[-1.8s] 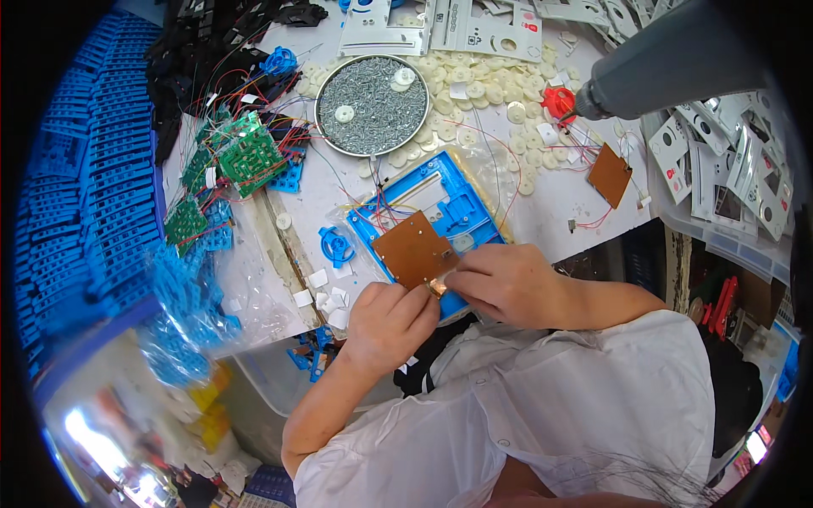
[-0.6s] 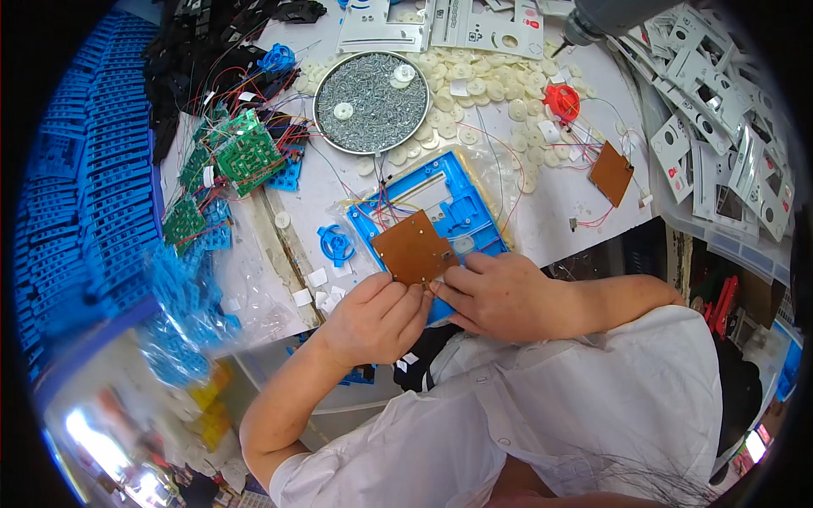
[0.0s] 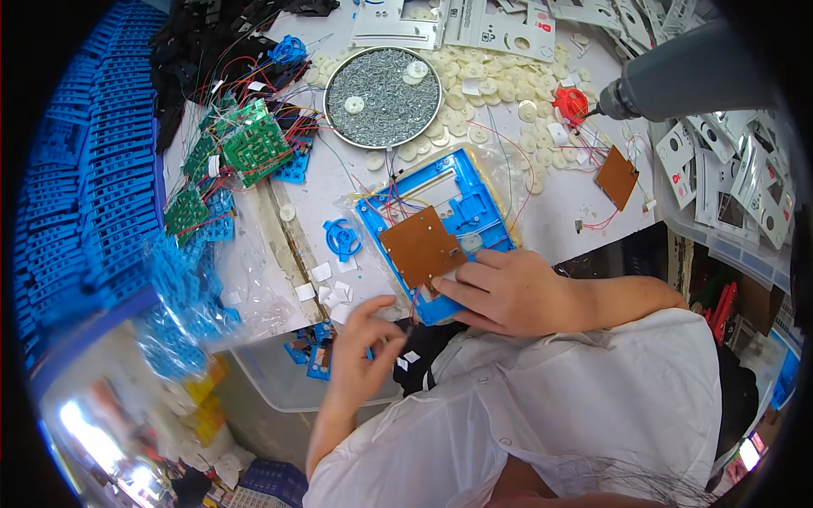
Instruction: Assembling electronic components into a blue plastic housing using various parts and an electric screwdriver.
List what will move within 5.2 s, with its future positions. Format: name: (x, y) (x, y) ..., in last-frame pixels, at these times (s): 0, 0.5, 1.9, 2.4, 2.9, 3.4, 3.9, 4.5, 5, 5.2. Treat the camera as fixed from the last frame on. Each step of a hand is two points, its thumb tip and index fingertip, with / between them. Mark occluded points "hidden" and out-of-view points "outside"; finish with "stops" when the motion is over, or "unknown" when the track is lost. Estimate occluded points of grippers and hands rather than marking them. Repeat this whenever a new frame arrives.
small white backing paper: hidden (398, 302) (404, 308) (427, 314) (441, 257) hidden hidden hidden hidden hidden
left hand: (395, 340)/(397, 333) (386, 317)/(385, 301) (395, 321)/(391, 303) (425, 327)/(424, 317) (439, 264)/(438, 257) (427, 343)/(427, 315) (428, 322)/(430, 296) (429, 324)/(431, 299) (428, 323)/(431, 299) (431, 324)/(437, 298)
right hand: (464, 316)/(446, 286) (462, 313)/(432, 285) (485, 321)/(451, 287) (482, 310)/(467, 290) (461, 299)/(464, 275) (492, 280)/(481, 263) (513, 296)/(509, 287) (512, 294)/(511, 289) (518, 310)/(521, 307) (519, 295)/(511, 286)

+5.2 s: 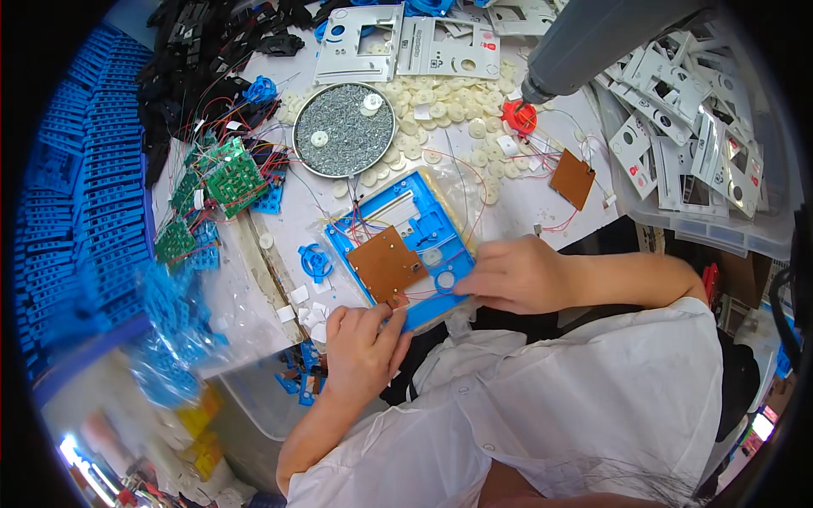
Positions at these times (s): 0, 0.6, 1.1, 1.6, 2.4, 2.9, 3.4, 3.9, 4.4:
thin red wire: (428, 295) (470, 292) (467, 291) (427, 297) stops
small metal component with red leads: (356, 206) (356, 206) (356, 206) (357, 205) (325, 271) (322, 246) (353, 218) (347, 230) (333, 242)
left hand: (405, 338)/(407, 311) (447, 319)/(462, 295) (450, 322)/(464, 298) (360, 209)/(347, 203) (334, 268)/(309, 252) (340, 243)/(328, 230) (360, 228)/(351, 224) (350, 236)/(342, 229) (339, 243)/(336, 237)
right hand: (484, 302)/(474, 293) (478, 291)/(483, 269) (478, 289)/(483, 267) (437, 236)/(439, 225) (360, 242)/(348, 218) (353, 229)/(352, 217) (366, 215)/(350, 203) (370, 222)/(359, 213) (374, 230)/(360, 192)

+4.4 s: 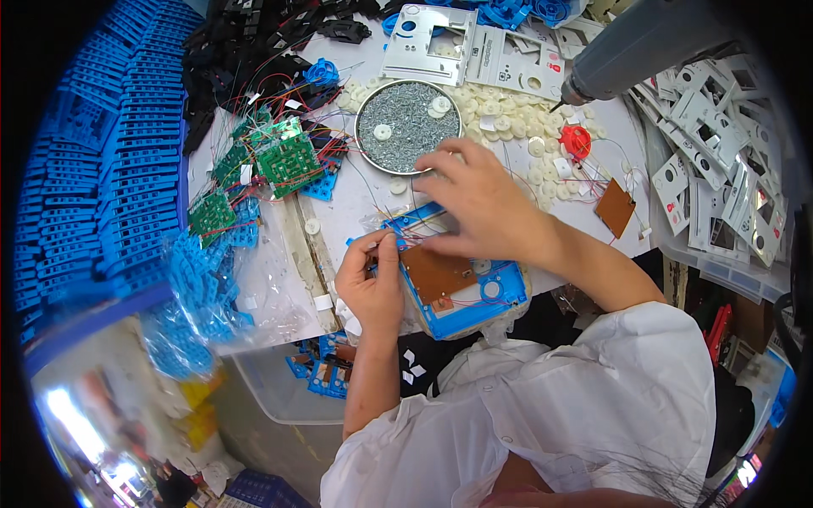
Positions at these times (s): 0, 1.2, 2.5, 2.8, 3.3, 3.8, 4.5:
small metal component with red leads: (387, 237) (418, 229) (405, 229) (450, 233) (439, 227) (433, 221) hidden
left hand: (390, 238)/(388, 232) (420, 236)/(412, 224) (404, 226)/(404, 220) (442, 235)/(443, 225) (444, 231)/(442, 221) (430, 226)/(432, 216) (433, 231)/(436, 220)
right hand: (429, 232)/(421, 192) (424, 224)/(421, 212) (450, 307)/(442, 302) (457, 328)/(445, 327) (455, 227)/(454, 212) (461, 238)/(459, 230) (475, 253)/(468, 244)

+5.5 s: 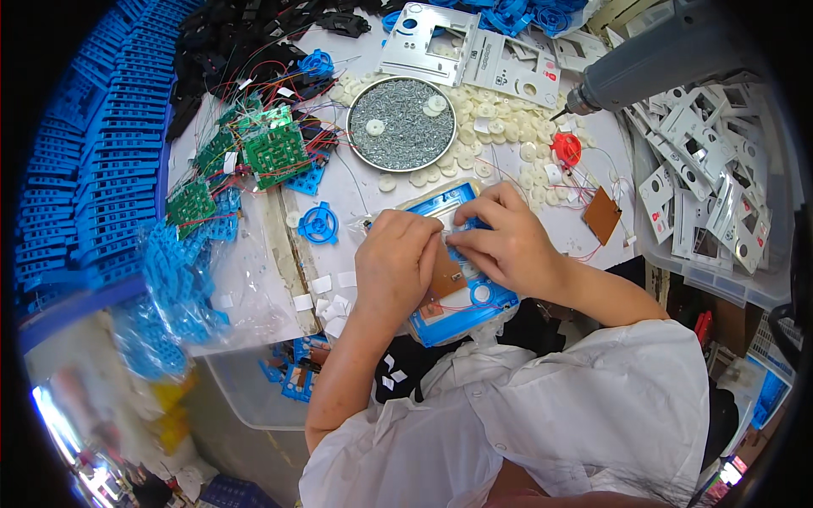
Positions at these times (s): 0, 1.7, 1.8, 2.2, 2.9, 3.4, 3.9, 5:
small metal component with red leads: (367, 225) hidden hidden hidden (366, 202) (366, 215) (365, 228) (408, 234)
left hand: (434, 235)/(435, 228) (436, 243)/(429, 229) (435, 238)/(429, 226) (440, 232)/(436, 225) (371, 196)/(366, 194) (426, 240)/(425, 230) (430, 242)/(425, 235) (403, 237)/(395, 227)
right hand: (464, 251)/(467, 242) (474, 269)/(465, 250) (474, 269)/(465, 251) (475, 272)/(464, 251) (472, 268)/(449, 240) (474, 271)/(452, 239) (473, 269)/(460, 245) (481, 283)/(456, 247)

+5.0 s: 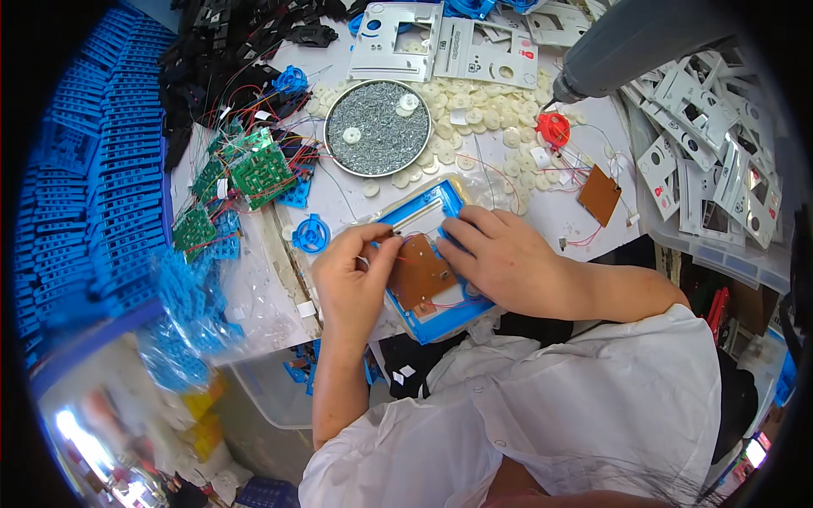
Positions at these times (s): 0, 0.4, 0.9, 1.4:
small metal component with red leads: (396, 235) (404, 245) (411, 251) (415, 256)
left hand: (391, 239)/(382, 230) (400, 250)/(395, 244) (412, 256)/(404, 252) (410, 261)/(408, 252)
right hand: (475, 276)/(446, 243) (474, 267)/(452, 240) (452, 280)/(421, 245) (423, 176)/(389, 141)

